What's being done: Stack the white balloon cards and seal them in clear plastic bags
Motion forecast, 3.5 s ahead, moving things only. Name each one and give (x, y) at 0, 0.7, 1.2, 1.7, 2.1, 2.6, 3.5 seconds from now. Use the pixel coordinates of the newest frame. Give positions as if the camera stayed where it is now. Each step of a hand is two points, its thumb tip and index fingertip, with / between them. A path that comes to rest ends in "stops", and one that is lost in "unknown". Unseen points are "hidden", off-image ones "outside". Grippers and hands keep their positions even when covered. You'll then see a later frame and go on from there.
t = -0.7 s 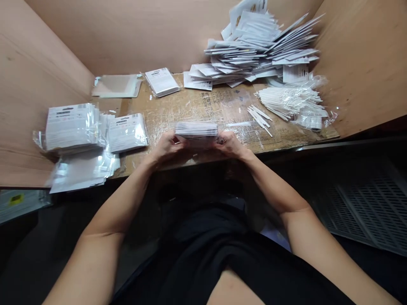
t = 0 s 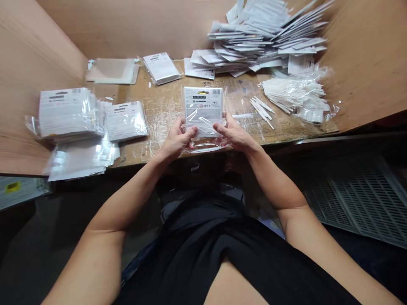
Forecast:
stack of white balloon cards: (203, 110) (210, 130) (211, 120) (205, 105) (206, 107) (208, 130) (205, 130)
clear plastic bag: (203, 117) (214, 138) (213, 129) (206, 111) (206, 112) (209, 139) (205, 130)
left hand: (197, 131)/(193, 126) (223, 146)/(224, 126) (223, 135)/(224, 117) (216, 120)/(217, 104) (217, 124)/(217, 105) (202, 151)/(212, 139) (193, 131)/(192, 144)
right hand: (212, 129)/(214, 121) (222, 161)/(219, 167) (218, 152)/(217, 162) (207, 139)/(200, 141) (203, 137)/(201, 141) unknown

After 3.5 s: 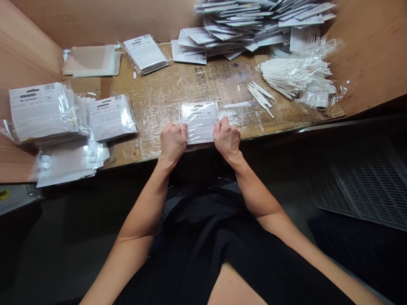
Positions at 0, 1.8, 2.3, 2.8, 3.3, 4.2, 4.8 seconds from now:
stack of white balloon cards: (200, 122) hidden (67, 75) stops
clear plastic bag: (200, 122) hidden (67, 75) stops
stack of white balloon cards: hidden hidden hidden outside outside (183, 75) (173, 61)
right hand: (218, 124)/(217, 127) (199, 126)/(204, 132) (239, 28)/(241, 39) outside outside (182, 82)/(191, 49) (214, 48)/(215, 55)

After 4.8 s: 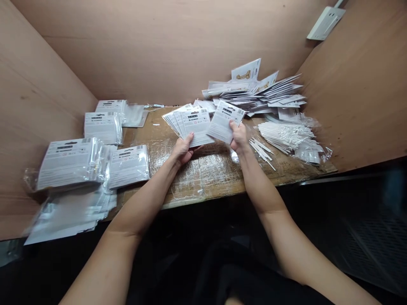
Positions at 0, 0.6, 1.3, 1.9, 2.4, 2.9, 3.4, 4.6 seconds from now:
stack of white balloon cards: (193, 125) (186, 121) (179, 117) (167, 116) (188, 127) (190, 128) (182, 124) (197, 132)
small bunch of white balloon cards: (226, 122) (210, 129) (212, 125) (224, 142) (244, 144) stops
white card with gold balloon: hidden hidden hidden hidden hidden (218, 88) (213, 67) hidden
left hand: (197, 132)/(196, 131) (197, 131)/(193, 130) (194, 130)/(190, 128) (170, 124)/(182, 130) (190, 130)/(189, 131) (189, 132)/(189, 131) (186, 129)/(183, 128) (193, 141)/(191, 132)
right hand: (226, 119)/(225, 121) (215, 130)/(215, 125) (215, 130)/(214, 126) (225, 143)/(223, 134) (236, 126)/(240, 121) (227, 85)/(225, 84) (225, 52)/(225, 61) (201, 139)/(199, 128)

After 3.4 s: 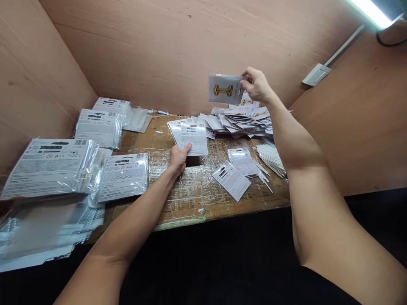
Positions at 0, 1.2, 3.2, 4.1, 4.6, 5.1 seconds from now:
stack of white balloon cards: (189, 137) (204, 147) (216, 174) (211, 149) (197, 153) (200, 146)
left hand: (194, 143)/(189, 141) (198, 155)/(197, 146) (219, 171)/(216, 165) (210, 160)/(198, 142) (200, 148)/(196, 147) (202, 146)/(194, 144)
right hand: (239, 80)/(237, 86) (207, 155)/(206, 143) unknown

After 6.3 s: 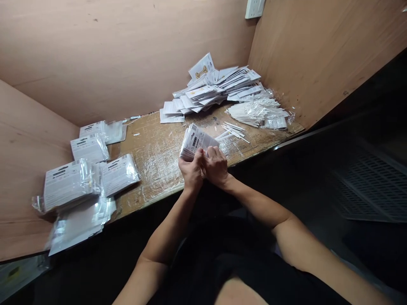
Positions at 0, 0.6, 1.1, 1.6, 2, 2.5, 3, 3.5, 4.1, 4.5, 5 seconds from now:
stack of white balloon cards: (198, 144) (202, 158) (246, 164) (227, 181) (222, 179) (226, 216) (228, 214) (226, 217) (228, 205) (227, 199) (224, 195)
clear plastic bag: (221, 137) (221, 137) (215, 141) (207, 154) (201, 166) (206, 160) (212, 162) (212, 164) (208, 167) (208, 167) (212, 163)
left hand: (202, 148)/(198, 150) (201, 163)/(189, 152) (222, 144)/(216, 136) (199, 192)/(196, 180) (201, 195)/(197, 190) (207, 180)/(204, 184) (212, 189)/(209, 186) (209, 186)/(208, 186) (206, 191)/(210, 194) (204, 191)/(211, 199) (202, 191)/(209, 199)
right hand: (201, 157)/(198, 156) (204, 164)/(208, 151) (244, 171)/(247, 165) (232, 181)/(228, 178) (226, 180)/(224, 176) (237, 216)/(223, 210) (236, 214)/(225, 210) (236, 217)/(224, 213) (233, 207)/(227, 204) (229, 201)/(229, 194) (224, 195)/(228, 186)

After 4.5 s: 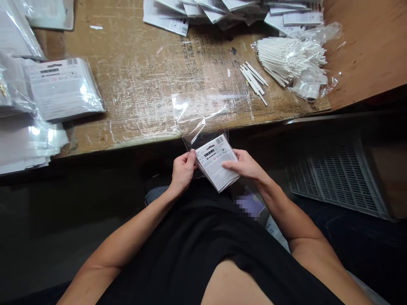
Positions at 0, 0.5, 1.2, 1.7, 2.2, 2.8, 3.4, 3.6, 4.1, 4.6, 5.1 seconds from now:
stack of white balloon cards: (218, 163) (216, 157) (186, 84) (181, 82) (181, 86) (184, 97) (174, 90) (184, 97) (185, 98) (182, 78) (181, 78)
clear plastic bag: (201, 123) (204, 121) (181, 68) (177, 46) (177, 56) (183, 95) (175, 96) (187, 106) (187, 107) (183, 88) (180, 86)
left hand: (195, 148)/(200, 158) (194, 147)/(199, 158) (165, 81)/(161, 100) (167, 83)/(150, 42) (172, 102)/(158, 77) (164, 111)/(160, 114) (164, 89)/(155, 97) (182, 87)/(182, 71) (187, 94)/(187, 71) (186, 80)/(190, 56) (187, 81)/(191, 57)
right hand: (221, 165)/(221, 158) (218, 158)/(223, 149) (189, 103)/(196, 80) (186, 98)/(193, 71) (197, 95)/(198, 77) (194, 106)/(197, 107) (188, 107)/(195, 89) (202, 117)/(206, 98) (184, 154)/(187, 158) (177, 123)/(173, 126) (172, 120)/(175, 127)

